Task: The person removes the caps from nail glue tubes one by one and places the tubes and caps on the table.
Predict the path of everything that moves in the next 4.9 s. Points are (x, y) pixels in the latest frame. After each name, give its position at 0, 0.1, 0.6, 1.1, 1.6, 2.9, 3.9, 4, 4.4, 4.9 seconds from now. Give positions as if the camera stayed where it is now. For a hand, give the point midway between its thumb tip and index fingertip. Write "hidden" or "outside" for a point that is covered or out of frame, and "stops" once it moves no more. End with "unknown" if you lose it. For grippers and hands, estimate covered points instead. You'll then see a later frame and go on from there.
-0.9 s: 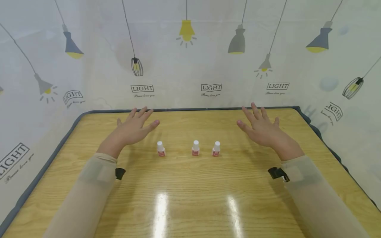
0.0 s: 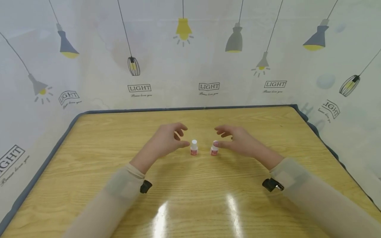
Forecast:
nail glue bottle with red label: (214, 151) (214, 151) (215, 151) (215, 152) (215, 151) (223, 154) stops
white glue brush cap: (215, 143) (215, 143) (216, 143) (216, 144) (216, 143) (224, 146) stops
left hand: (189, 135) (190, 139) (196, 145) (201, 139) (213, 146) (222, 154) stops
right hand: (214, 135) (213, 138) (212, 145) (213, 143) (213, 143) (222, 146) stops

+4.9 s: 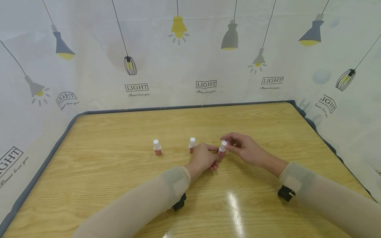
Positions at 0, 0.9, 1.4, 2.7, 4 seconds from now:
white glue brush cap: (224, 143) (225, 144) (224, 144) (226, 140) (232, 143)
right hand: (222, 143) (222, 144) (221, 144) (223, 139) (231, 140)

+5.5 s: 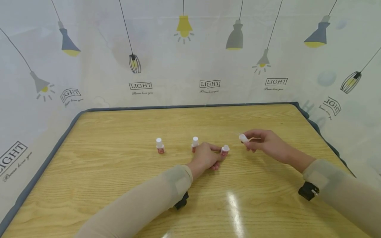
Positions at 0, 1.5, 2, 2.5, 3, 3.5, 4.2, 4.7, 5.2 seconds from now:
white glue brush cap: (243, 138) (233, 149) stops
left hand: (224, 151) (223, 149) (223, 149) (222, 148) (221, 144) (201, 132) (194, 144) (195, 146) (194, 147)
right hand: (241, 140) (230, 149) (230, 149) (231, 146) (228, 125) (212, 118) (192, 133) (192, 138) (191, 140)

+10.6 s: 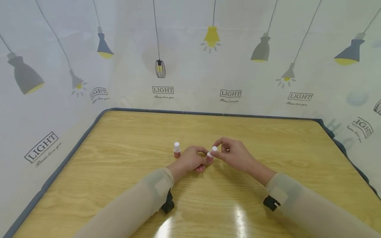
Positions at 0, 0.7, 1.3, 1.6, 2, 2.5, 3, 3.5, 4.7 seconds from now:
white glue brush cap: (214, 149) (217, 146) (215, 147) (215, 146) (215, 145) (216, 144) (222, 145) (221, 143) (218, 155)
right hand: (212, 149) (214, 146) (212, 147) (212, 147) (213, 147) (215, 146) (223, 145) (218, 144) (216, 154)

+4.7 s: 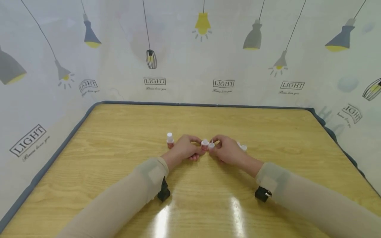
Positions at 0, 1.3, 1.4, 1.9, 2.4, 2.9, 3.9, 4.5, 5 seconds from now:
left hand: (205, 146) (170, 116) (167, 118) (171, 138) (177, 144) (175, 143) stops
right hand: (209, 145) (190, 107) (185, 109) (169, 128) (171, 133) stops

